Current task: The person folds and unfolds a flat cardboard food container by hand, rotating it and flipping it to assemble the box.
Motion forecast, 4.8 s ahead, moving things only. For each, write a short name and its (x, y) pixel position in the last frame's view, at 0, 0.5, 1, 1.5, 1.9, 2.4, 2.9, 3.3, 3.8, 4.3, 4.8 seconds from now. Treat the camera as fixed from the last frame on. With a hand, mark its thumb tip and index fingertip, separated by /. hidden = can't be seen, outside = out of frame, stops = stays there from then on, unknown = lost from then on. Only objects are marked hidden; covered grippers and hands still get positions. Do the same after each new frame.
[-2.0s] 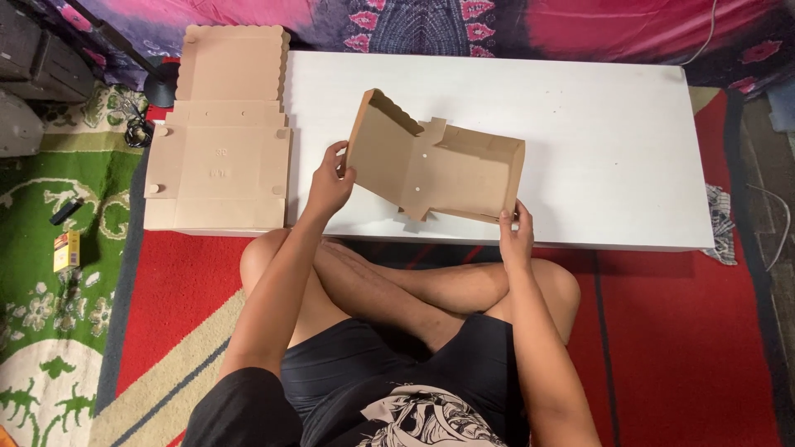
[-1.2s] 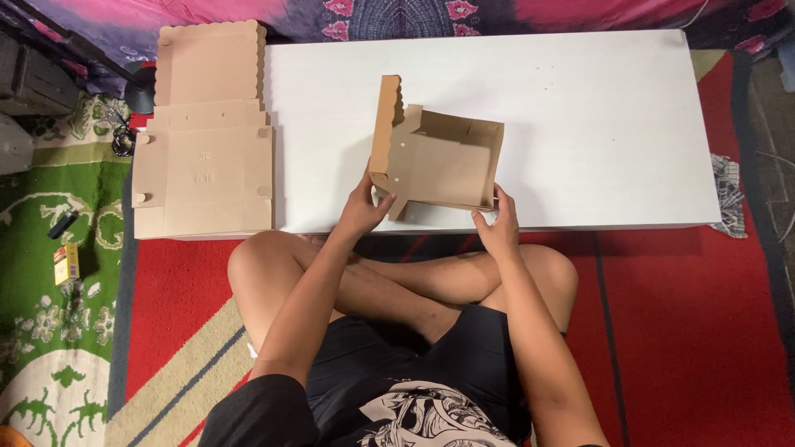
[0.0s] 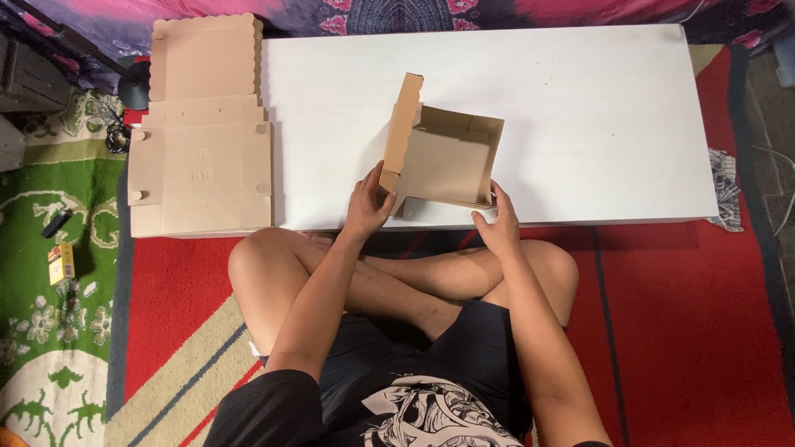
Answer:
partly folded brown cardboard food box: (434, 154) (407, 149) (416, 150) (405, 148) (398, 147) (405, 154) (404, 154) (404, 155) (418, 158) stops
left hand: (396, 196)/(383, 161) (370, 178)/(372, 167) (389, 182)/(397, 181) (385, 177)/(370, 165) (368, 196)/(372, 185) (373, 197)/(376, 192) (380, 192)/(376, 188) (376, 201)/(375, 190) (415, 199)/(412, 204) (401, 208)/(416, 195) (418, 199)/(412, 200)
right hand: (472, 214)/(491, 180) (473, 215)/(491, 181) (473, 219)/(490, 183) (474, 219)/(491, 187) (463, 217)/(457, 196) (471, 213)/(466, 209) (471, 213)/(463, 212) (464, 218)/(452, 207) (457, 215)/(452, 202) (460, 212)/(456, 201) (455, 200)/(451, 200)

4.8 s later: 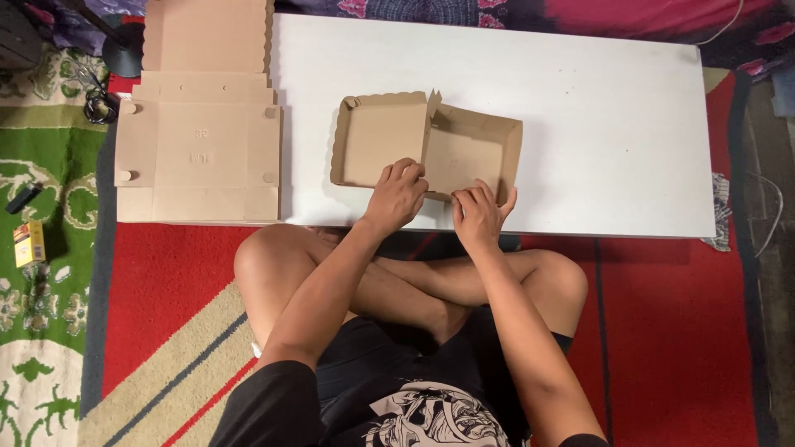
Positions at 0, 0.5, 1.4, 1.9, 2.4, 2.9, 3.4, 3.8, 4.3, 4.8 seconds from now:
partly folded brown cardboard food box: (427, 147) (420, 141) (422, 145) (424, 153) (468, 146) (475, 145) (468, 154) (440, 165) (445, 166) (449, 165)
left hand: (424, 192)/(417, 193) (426, 190)/(425, 188) (401, 195)/(414, 180) (406, 190)/(408, 197) (391, 174)/(396, 156) (399, 163)/(403, 138) (406, 199)/(413, 202) (412, 199)/(415, 202) (413, 222)/(420, 213) (416, 216)/(421, 215)
right hand: (460, 196)/(456, 196) (448, 192)/(446, 189) (447, 217)/(443, 191) (468, 205)/(458, 191) (527, 197)/(530, 191) (460, 226)/(455, 211) (478, 222)/(491, 195) (443, 232)/(439, 213) (438, 234)/(434, 204) (452, 166)/(463, 144)

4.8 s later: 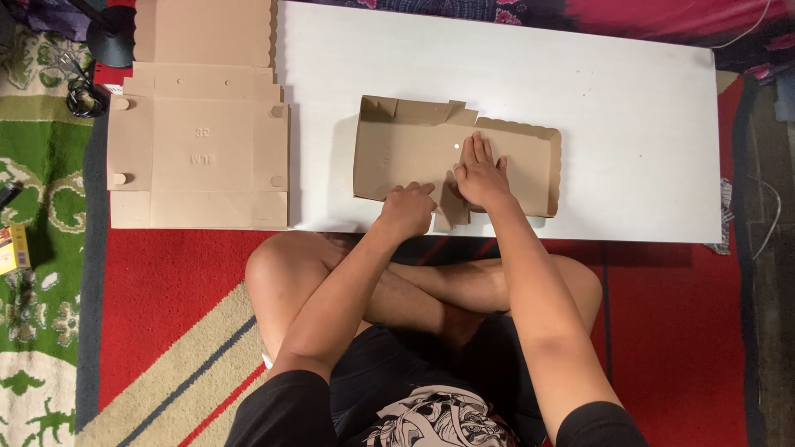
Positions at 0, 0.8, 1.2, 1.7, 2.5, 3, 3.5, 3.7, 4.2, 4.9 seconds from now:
partly folded brown cardboard food box: (456, 161) (429, 159) (435, 160) (462, 131) (452, 139) (442, 128) (444, 129) (447, 130) (451, 143) (451, 145)
left hand: (421, 213)/(425, 211) (429, 191)/(446, 183) (445, 196)/(449, 202) (330, 148)/(340, 119) (440, 198)/(428, 158) (402, 166)/(377, 131) (418, 191)/(441, 161) (423, 182)/(441, 166) (429, 206)/(419, 211) (429, 190)/(446, 176)
right hand: (460, 163)/(470, 140) (522, 224)/(513, 220) (513, 219)/(508, 215) (566, 202)/(572, 199) (456, 214)/(455, 182) (453, 199)/(454, 194) (452, 175)/(458, 184) (459, 169)/(457, 177) (469, 180)/(467, 180) (474, 230)/(470, 218)

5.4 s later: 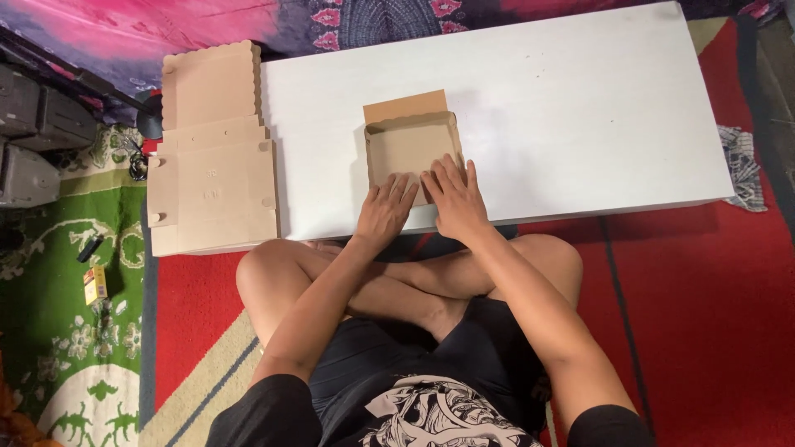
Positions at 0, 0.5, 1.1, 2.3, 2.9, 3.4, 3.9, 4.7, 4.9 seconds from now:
partly folded brown cardboard food box: (412, 149) (413, 153) (402, 173) (410, 135) (401, 130) (403, 124) (411, 137) stops
left hand: (406, 204)/(416, 182) (372, 193)/(364, 180) (362, 239)/(373, 215) (376, 181)/(368, 180) (371, 177)/(363, 181) (405, 190)/(403, 210) (404, 187)/(416, 209) (371, 185)/(399, 201) (390, 185)/(405, 203)
right hand: (445, 210)/(425, 173) (455, 188)/(464, 172) (449, 213)/(447, 185) (450, 174)/(455, 171) (432, 187)/(432, 181) (441, 155)/(438, 163) (412, 178)/(413, 198) (467, 181)/(446, 178) (450, 178)/(434, 176)

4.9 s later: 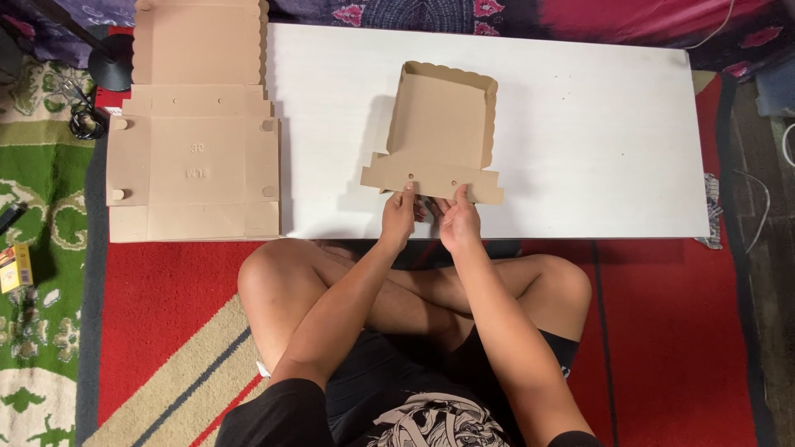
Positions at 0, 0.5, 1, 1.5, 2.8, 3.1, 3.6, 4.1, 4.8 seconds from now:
partly folded brown cardboard food box: (441, 134) (436, 135) (448, 133) (450, 132) (447, 134) (452, 138) stops
left hand: (408, 183)/(420, 203) (408, 183)/(428, 213) (412, 184)/(421, 198) (417, 186)/(421, 203) (407, 187)/(428, 206) (424, 190)/(429, 215) (414, 194)/(421, 219) (404, 189)/(420, 209) (424, 195)/(424, 215)
right hand: (471, 183)/(450, 178) (459, 183)/(439, 189) (457, 187)/(456, 194) (470, 180)/(471, 190) (488, 189)/(467, 200) (471, 191)/(462, 203) (471, 192)/(458, 203) (478, 193)/(459, 204) (445, 196)/(445, 202)

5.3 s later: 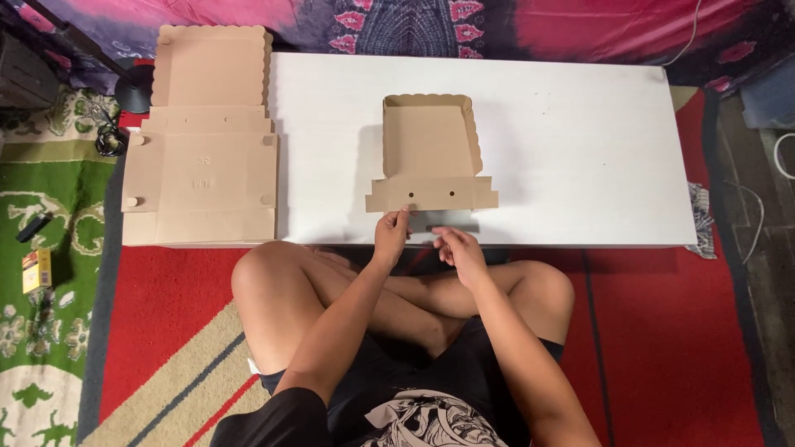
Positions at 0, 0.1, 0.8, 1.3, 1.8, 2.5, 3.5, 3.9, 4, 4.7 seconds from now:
partly folded brown cardboard food box: (430, 154) (432, 153) (429, 142) (437, 153) (436, 150) (432, 154) (431, 149) (429, 150) (430, 149) (405, 139)
left hand: (406, 206)/(414, 222) (412, 216)/(416, 239) (401, 199)/(400, 162) (400, 207)/(407, 172) (404, 209)/(410, 167) (399, 201)/(408, 183) (359, 166)/(366, 151) (357, 164)/(374, 173) (367, 167)/(364, 181) (351, 141)/(341, 141)
right hand: (445, 229)/(434, 231) (455, 239)/(446, 237) (460, 192)/(474, 152) (469, 201)/(470, 180) (459, 208)/(468, 165) (461, 202)/(458, 179) (492, 208)/(508, 184) (482, 216)/(490, 196) (466, 219)/(470, 210) (467, 218)/(465, 202)

